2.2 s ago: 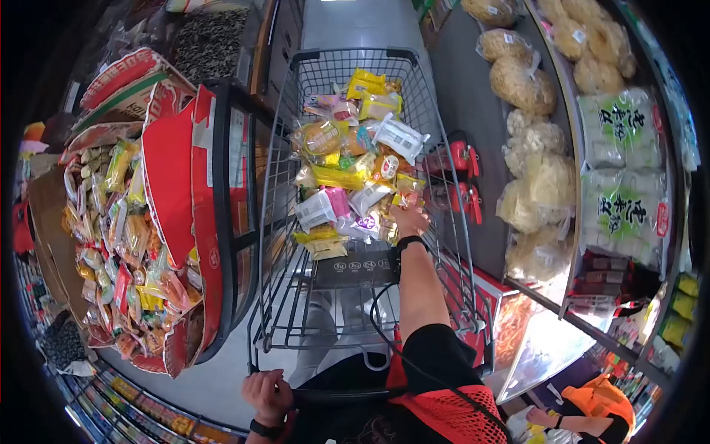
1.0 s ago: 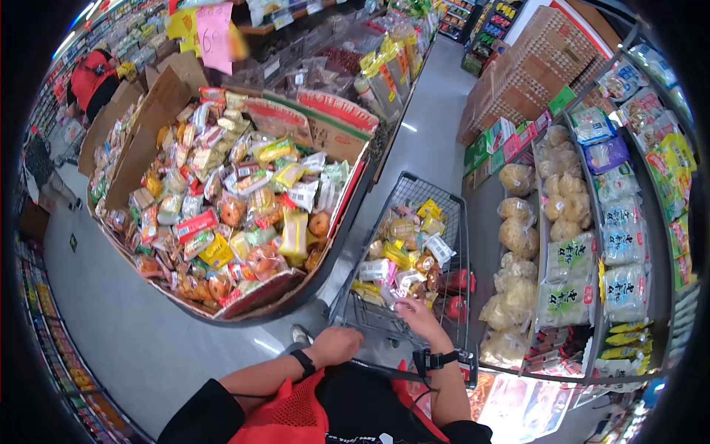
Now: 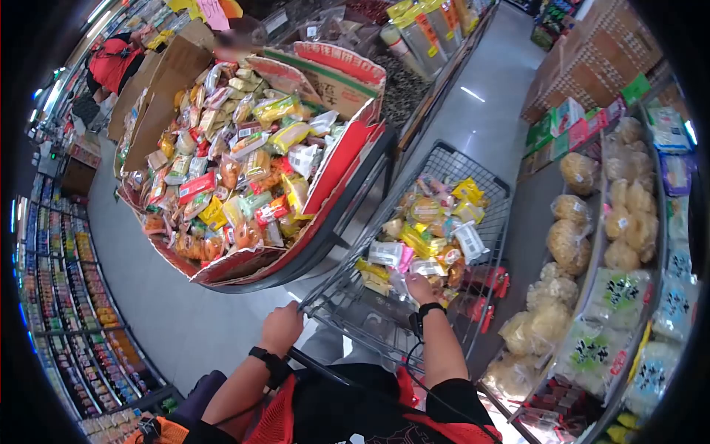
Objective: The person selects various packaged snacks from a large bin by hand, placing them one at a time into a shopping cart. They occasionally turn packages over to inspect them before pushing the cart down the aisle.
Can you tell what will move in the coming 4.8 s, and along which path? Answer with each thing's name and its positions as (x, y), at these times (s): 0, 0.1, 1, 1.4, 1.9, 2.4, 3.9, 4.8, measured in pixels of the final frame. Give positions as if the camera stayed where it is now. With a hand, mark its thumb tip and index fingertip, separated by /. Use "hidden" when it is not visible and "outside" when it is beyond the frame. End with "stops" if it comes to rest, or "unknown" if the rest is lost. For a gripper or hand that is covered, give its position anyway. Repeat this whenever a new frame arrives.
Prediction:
small white barcode snack packet: (385, 253) (385, 253) (363, 234) (259, 146) hidden hidden hidden hidden
right hand: (406, 278)/(409, 278) (398, 266)/(403, 266) (376, 266)/(368, 267) (407, 292)/(403, 294) (431, 307)/(432, 307) (421, 313)/(425, 308) (439, 302)/(437, 268) (433, 292)/(438, 288)

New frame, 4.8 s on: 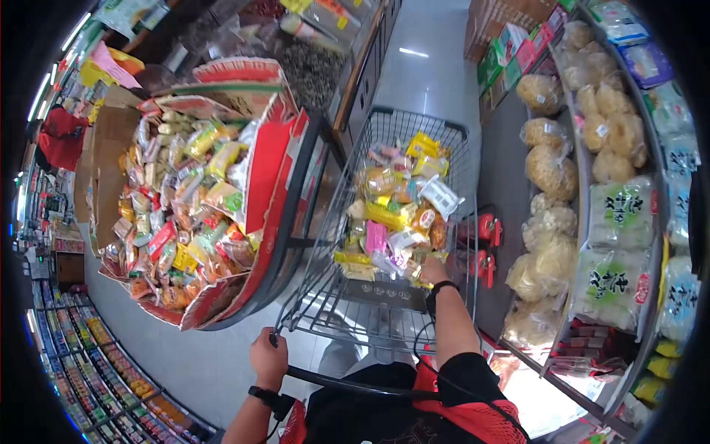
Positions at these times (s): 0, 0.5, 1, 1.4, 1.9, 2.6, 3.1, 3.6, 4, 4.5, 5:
metal shopping cart: (394, 239) (392, 240) (398, 234) (393, 231) (393, 231) (393, 231) (393, 231) (393, 231) (388, 251) (388, 257) (396, 233)
white and clear snack packet: (404, 239) (403, 240) (410, 245) (396, 277) (416, 278) (408, 274) (215, 204) (216, 225) stops
yellow-edged clear bread packet: hidden hidden hidden hidden hidden hidden hidden (433, 293) (428, 264) (427, 271) (370, 250)
left hand: (278, 336)/(275, 334) (278, 336)/(275, 334) (277, 339)/(272, 335) (271, 399)/(276, 398) (238, 402)/(244, 402) (232, 391)/(237, 390) (234, 373)/(238, 371) (243, 367)/(246, 365) (278, 340)/(275, 331) (284, 336)/(280, 334) (282, 340)/(275, 337)
right hand: (420, 264)/(424, 257) (406, 241)/(410, 241) (405, 254)/(406, 253) (402, 276)/(402, 271) (411, 272)/(413, 273) (389, 272)/(395, 271) (281, 299)/(293, 301) (448, 270)/(446, 271) (431, 266)/(436, 270) (425, 274)/(427, 278) (380, 263)/(380, 263)

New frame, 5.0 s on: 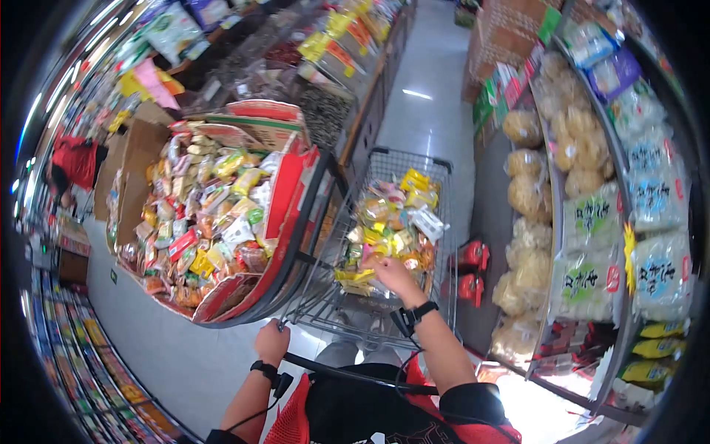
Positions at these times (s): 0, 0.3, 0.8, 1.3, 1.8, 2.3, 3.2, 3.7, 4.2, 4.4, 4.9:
metal shopping cart: (390, 255) (388, 246) (387, 259) (388, 248) (386, 208) (377, 210) (375, 222) (379, 221) (374, 220) (377, 216) (370, 209)
yellow-edged clear bread packet: (366, 266) (241, 183) (218, 207) stops
large white snack packet: (428, 223) (428, 223) (428, 223) (428, 223) (417, 190) (402, 213) (235, 218) stops
long yellow snack packet: (381, 238) (381, 238) (381, 238) (381, 238) (381, 238) (381, 238) (381, 238) (381, 238) (381, 238) (381, 238) (366, 227)
left hand: (285, 329)/(279, 327) (285, 330)/(279, 326) (283, 330)/(282, 310) (287, 324)/(289, 301) (298, 295)/(296, 276) (288, 282)/(287, 268) (282, 295)/(280, 281) (286, 299)/(286, 288) (276, 298)/(276, 285) (279, 297)/(277, 296) (277, 289)/(277, 287)
right hand: (371, 268)/(371, 270) (293, 272)/(288, 263) (384, 330)/(390, 326) (422, 253)/(424, 258) (420, 204)/(430, 190) (397, 209)/(404, 200) (344, 295)/(353, 285) (344, 296)/(356, 294) (407, 236)/(411, 238) (404, 229)/(410, 226) (363, 233)/(367, 236)

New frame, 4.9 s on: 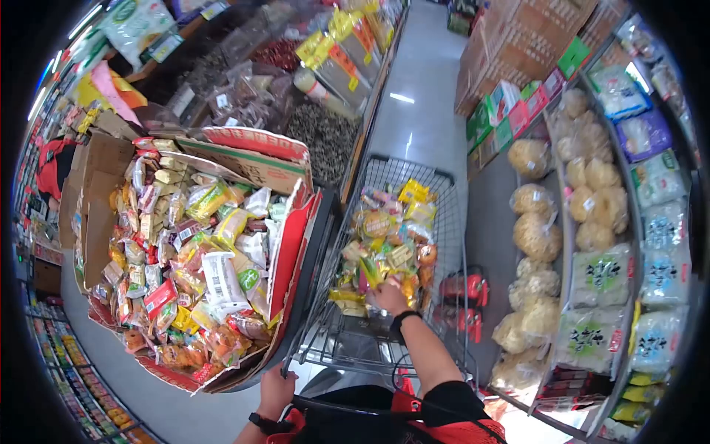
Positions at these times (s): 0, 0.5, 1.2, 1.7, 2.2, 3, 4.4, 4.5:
metal shopping cart: (388, 272) (352, 310) (361, 273) (352, 265) (359, 302) (383, 355) (387, 300) (389, 288)
long yellow snack packet: (371, 273) (264, 217) (220, 215) stops
orange snack packet with round label: (410, 293) (410, 293) (410, 293) (412, 284) (408, 305) (301, 352) hidden hidden
left hand: (292, 374)/(290, 370) (292, 373)/(288, 365) (295, 367)/(286, 359) (296, 360)/(287, 352) (294, 367)/(285, 356) (288, 380)/(292, 362) (355, 416)/(329, 405) (350, 417)/(327, 406)
right hand: (374, 291)/(378, 291) (284, 338)/(291, 344) (414, 292)/(418, 290) (406, 284)/(410, 278) (415, 307)/(413, 304) (332, 419)/(324, 408) (378, 313)/(373, 310) (388, 300)/(385, 297)

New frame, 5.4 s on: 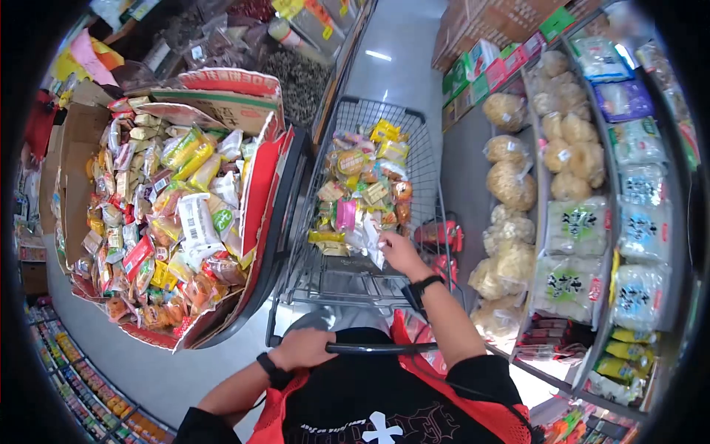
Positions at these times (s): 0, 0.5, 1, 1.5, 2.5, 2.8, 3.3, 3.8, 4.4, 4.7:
metal shopping cart: (364, 222) (378, 246) (363, 234) (359, 235) (369, 179) (368, 172) (365, 193) (345, 263) stops
sandwich cake packet with purple label: (368, 240) (335, 260) (276, 255) (195, 155) (233, 146) stops
pink snack packet: (346, 214) (346, 214) (346, 214) (346, 214) (346, 214) (345, 203) (356, 224) (327, 308) (325, 301) (290, 264)
left hand: (334, 353)/(331, 343) (330, 297)/(336, 273) (247, 293)/(247, 267) (176, 207)/(171, 196) (331, 316)/(321, 325) (326, 310)/(319, 319) (329, 317)/(319, 326) (307, 308)/(312, 288) (298, 346)/(304, 317) (248, 300)/(262, 287)
right hand: (382, 245)/(381, 243) (363, 353)/(352, 349) (340, 337)/(333, 333) (327, 333)/(322, 326) (354, 225)/(346, 212) (343, 224)/(340, 207) (376, 211)/(360, 214) (368, 300)/(336, 308) (328, 332)/(331, 300) (339, 312)/(332, 285)

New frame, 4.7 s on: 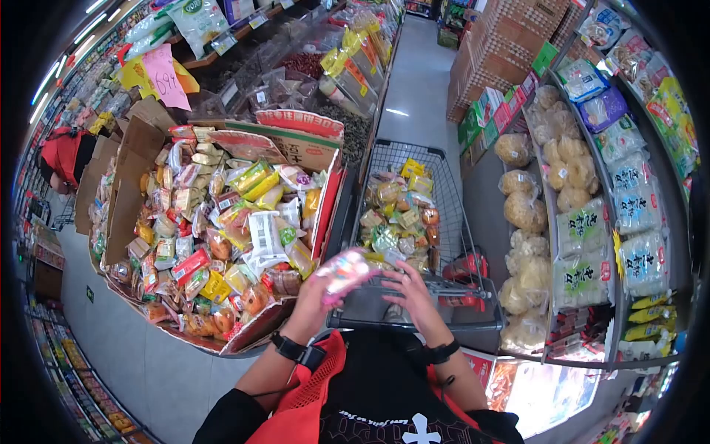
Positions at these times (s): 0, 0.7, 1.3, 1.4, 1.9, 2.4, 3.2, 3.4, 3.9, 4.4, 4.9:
metal shopping cart: (408, 233) (422, 220) (426, 210) (425, 212) (428, 206) (405, 203) (428, 222) (429, 220) (423, 215) (417, 214) (432, 206)
pink snack packet: (345, 274) (282, 189) stops
small clear-wrapped brown pastry: hidden (418, 262) (418, 262) (416, 261) (422, 254) (410, 278) hidden hidden hidden hidden hidden
left hand: (329, 274)/(338, 268) (376, 304)/(376, 293) (374, 303)/(376, 301) (372, 303)/(375, 302) (377, 299)/(378, 297) (410, 283)/(410, 259) (349, 293)/(350, 277) (343, 300)/(346, 282) (335, 290)/(344, 273) (333, 284)/(343, 267) (356, 285)/(364, 269)
right hand: (404, 277)/(395, 265) (477, 244)/(470, 244) (430, 243)/(429, 247) (428, 247)/(430, 250) (426, 255)/(427, 255) (428, 269)/(429, 263) (490, 289)/(488, 287) (491, 294)/(488, 292) (488, 292)/(484, 292) (485, 295)/(483, 295) (492, 247)/(495, 253)

